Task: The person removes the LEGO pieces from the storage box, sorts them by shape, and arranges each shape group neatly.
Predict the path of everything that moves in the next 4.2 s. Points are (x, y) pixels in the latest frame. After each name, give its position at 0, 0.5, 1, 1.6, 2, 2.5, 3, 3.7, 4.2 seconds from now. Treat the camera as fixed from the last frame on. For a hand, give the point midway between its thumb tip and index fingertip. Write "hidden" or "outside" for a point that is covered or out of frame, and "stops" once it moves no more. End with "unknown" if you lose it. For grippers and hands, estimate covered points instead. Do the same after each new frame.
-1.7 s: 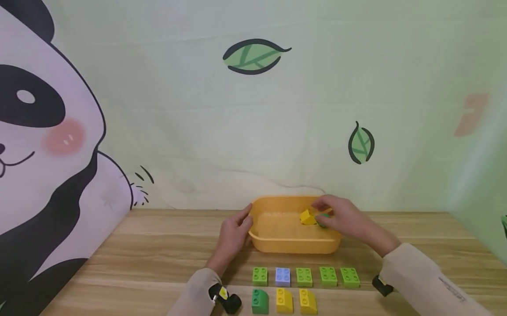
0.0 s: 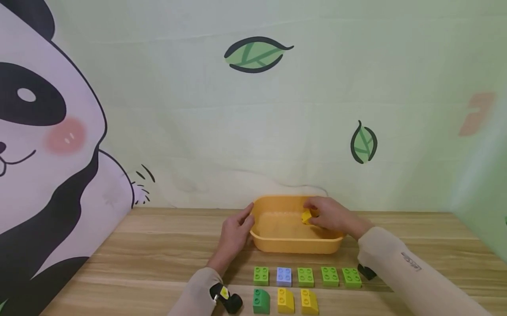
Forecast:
yellow sloped LEGO brick: (307, 216) (308, 220) (305, 214) (304, 209) (310, 217) (317, 226) (324, 232) (326, 238) (328, 245)
right hand: (299, 211) (300, 215) (298, 210) (299, 206) (304, 215) (310, 224) (316, 228) (317, 235) (316, 241)

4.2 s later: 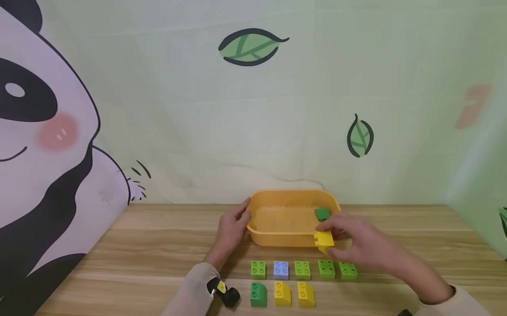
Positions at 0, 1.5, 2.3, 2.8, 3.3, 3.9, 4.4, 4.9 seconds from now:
yellow sloped LEGO brick: (324, 240) (328, 277) (333, 293) (334, 295) (334, 296) (332, 297) (339, 297) (339, 296)
right hand: (312, 236) (318, 269) (323, 283) (326, 284) (328, 286) (323, 282) (324, 277) (322, 281)

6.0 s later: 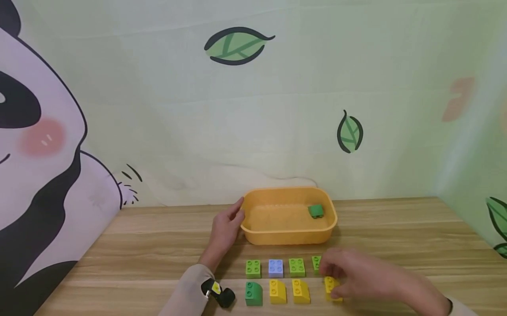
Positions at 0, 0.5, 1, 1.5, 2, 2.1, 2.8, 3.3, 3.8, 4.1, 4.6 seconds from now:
right hand: (317, 278) (316, 279) (315, 275) (312, 253) (307, 218) (307, 216) (302, 208) stops

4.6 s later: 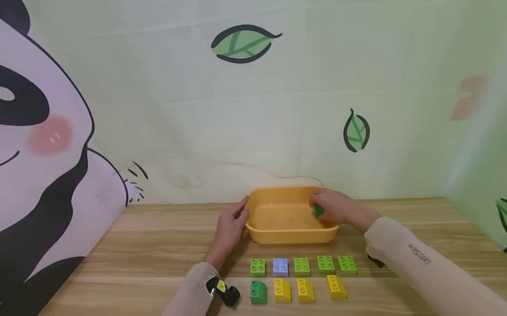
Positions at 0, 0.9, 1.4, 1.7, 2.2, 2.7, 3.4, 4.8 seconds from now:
dark green curved LEGO brick: (318, 211) (315, 210) (316, 210) (323, 220) (339, 235) (349, 256) (365, 295) (365, 296)
right hand: (307, 209) (302, 208) (304, 210) (312, 218) (326, 232) (334, 254) (350, 283) (349, 281)

